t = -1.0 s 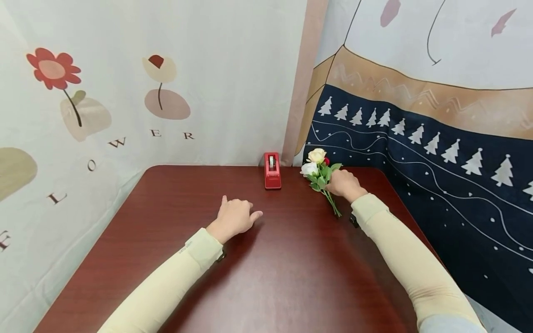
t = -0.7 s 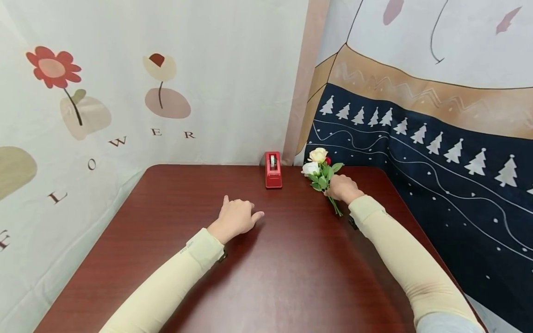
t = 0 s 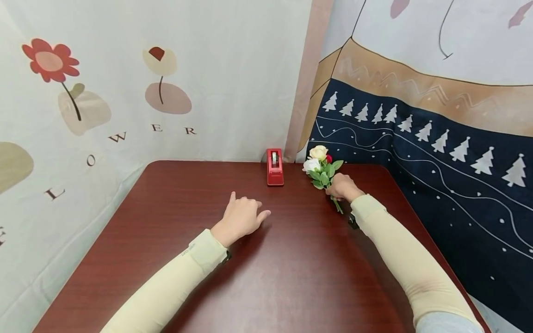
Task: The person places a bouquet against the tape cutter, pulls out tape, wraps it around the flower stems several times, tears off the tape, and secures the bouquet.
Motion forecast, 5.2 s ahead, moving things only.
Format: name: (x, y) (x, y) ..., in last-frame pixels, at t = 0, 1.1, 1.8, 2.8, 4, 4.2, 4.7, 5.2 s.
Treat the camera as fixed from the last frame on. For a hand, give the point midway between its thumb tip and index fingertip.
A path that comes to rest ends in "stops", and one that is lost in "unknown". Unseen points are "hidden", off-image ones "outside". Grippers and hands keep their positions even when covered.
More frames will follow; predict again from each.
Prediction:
bouquet of roses: (321, 172) (279, 164) (240, 187) (255, 193) stops
left hand: (258, 209) (264, 210) (269, 198) (262, 175) (257, 174) (257, 172) (262, 174) (262, 175)
right hand: (323, 196) (293, 188) (267, 197) (271, 182) (263, 191) (269, 170) (272, 166) (272, 166)

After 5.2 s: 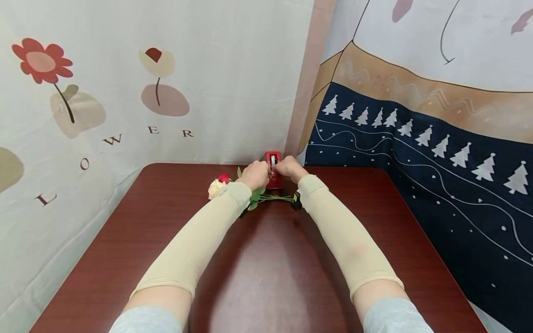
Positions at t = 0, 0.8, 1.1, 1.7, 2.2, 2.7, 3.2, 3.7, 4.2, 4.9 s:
bouquet of roses: (254, 198) (254, 198) (254, 198) (254, 198) (254, 198) (254, 198) (236, 191) (236, 191) (233, 189) (229, 187)
left hand: (261, 179) (261, 179) (261, 179) (261, 179) (261, 179) (267, 188) (266, 201) (262, 197) (259, 197) (256, 197)
right hand: (271, 170) (269, 171) (269, 177) (269, 195) (269, 199) (269, 203) stops

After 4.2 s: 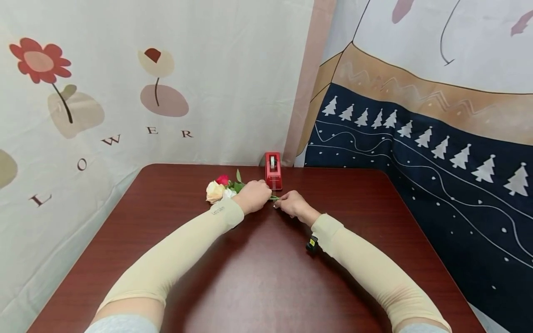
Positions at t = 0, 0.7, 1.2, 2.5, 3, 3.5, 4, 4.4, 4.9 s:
bouquet of roses: (232, 190) (229, 188) (226, 191) (225, 189) (226, 185) (227, 181) stops
right hand: (268, 207) (268, 208) (268, 206) (268, 198) (271, 187) (268, 192) stops

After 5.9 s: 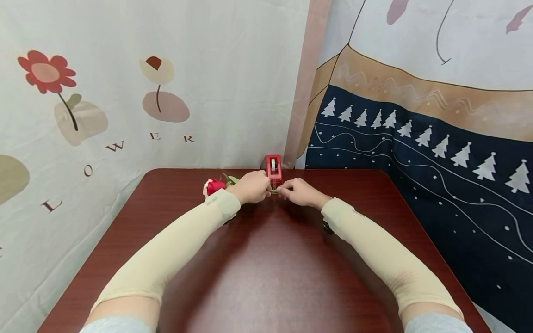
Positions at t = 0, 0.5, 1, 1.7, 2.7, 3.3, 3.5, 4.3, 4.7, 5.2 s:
left hand: (261, 195) (258, 190) (260, 189) (264, 193) (265, 193) (264, 193) (264, 194) (264, 192) (264, 193) (263, 206)

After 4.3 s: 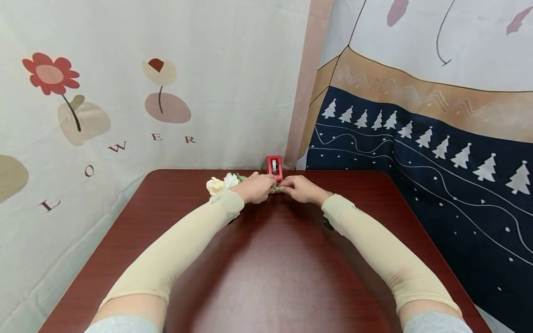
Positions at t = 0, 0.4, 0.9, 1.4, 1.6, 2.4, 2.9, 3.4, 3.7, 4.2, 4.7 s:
bouquet of roses: (230, 184) (230, 184) (229, 189) (233, 191) (232, 191) (229, 193) (235, 208) (239, 206) (227, 188) stops
left hand: (266, 193) (266, 194) (264, 206) (266, 205) (265, 203) (264, 206) (265, 205) (263, 202) (265, 201) (262, 200) (262, 196)
right hand: (272, 190) (272, 191) (272, 204) (274, 204) (274, 202) (273, 203) (274, 202) (273, 200) stops

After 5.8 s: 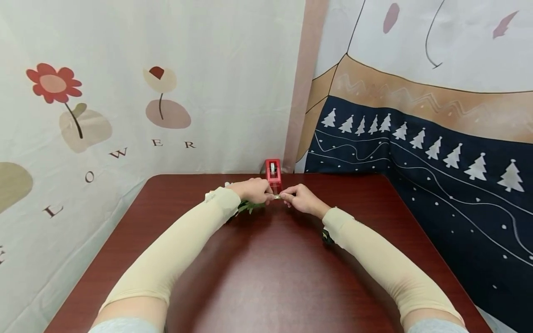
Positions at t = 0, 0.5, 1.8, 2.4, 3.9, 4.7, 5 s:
bouquet of roses: (238, 206) (227, 190) (229, 191) (228, 193) (229, 189) stops
left hand: (264, 201) (264, 202) (264, 196) (264, 198) (258, 193) stops
right hand: (273, 198) (272, 200) (273, 194) (272, 194) (267, 186) stops

